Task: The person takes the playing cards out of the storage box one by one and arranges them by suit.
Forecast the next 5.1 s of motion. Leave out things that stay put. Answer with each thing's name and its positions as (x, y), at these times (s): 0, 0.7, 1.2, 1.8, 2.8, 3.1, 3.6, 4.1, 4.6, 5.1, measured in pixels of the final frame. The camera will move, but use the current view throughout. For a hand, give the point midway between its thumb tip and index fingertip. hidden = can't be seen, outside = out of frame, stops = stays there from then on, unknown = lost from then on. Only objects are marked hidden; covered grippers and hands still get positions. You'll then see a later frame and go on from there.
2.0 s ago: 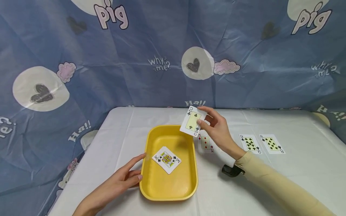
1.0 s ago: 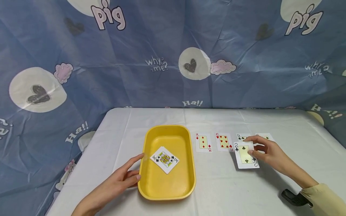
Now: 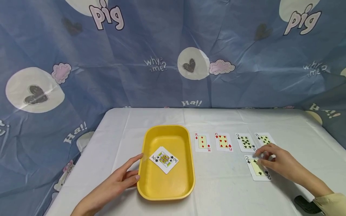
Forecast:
king of spades playing card: (164, 160) (164, 160) (164, 160) (164, 160) (163, 159) (162, 159) (159, 150) (162, 143) (166, 138) (178, 140)
right hand: (252, 158) (241, 154) (225, 153) (189, 150) (156, 157) (156, 159) (153, 142) (157, 134) (164, 127) (176, 129)

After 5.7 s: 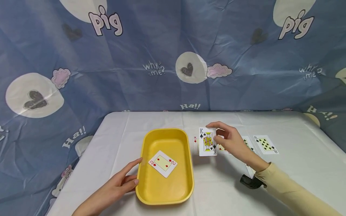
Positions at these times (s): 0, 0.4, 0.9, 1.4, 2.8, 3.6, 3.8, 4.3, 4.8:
king of spades playing card: (208, 142) (228, 141) (255, 146) (274, 154) (282, 169) stops
right hand: (207, 133) (228, 132) (253, 136) (269, 143) (253, 150) (204, 149) (191, 151) (162, 159) (156, 157)

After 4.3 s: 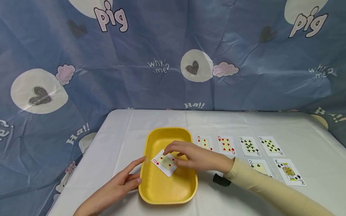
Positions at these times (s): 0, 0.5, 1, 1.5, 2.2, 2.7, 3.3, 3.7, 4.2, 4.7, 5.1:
two of diamonds playing card: (165, 163) (165, 162) (164, 161) (162, 161) (160, 160) (163, 156) (188, 151) (209, 157) (209, 171) (210, 174) (210, 174)
right hand: (165, 158) (159, 156) (159, 162) (157, 160) (155, 150) (159, 146) (186, 140) (206, 147) (206, 163) (203, 156) (186, 153)

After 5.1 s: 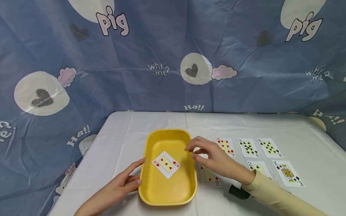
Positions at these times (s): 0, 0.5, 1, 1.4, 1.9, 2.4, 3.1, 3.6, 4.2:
three of hearts playing card: (167, 164) (167, 164) (165, 165) (163, 167) (161, 157) (161, 149) (175, 144) (197, 142) (222, 150)
right hand: (185, 154) (160, 156) (159, 162) (158, 167) (156, 151) (157, 142) (173, 136) (195, 135) (219, 143)

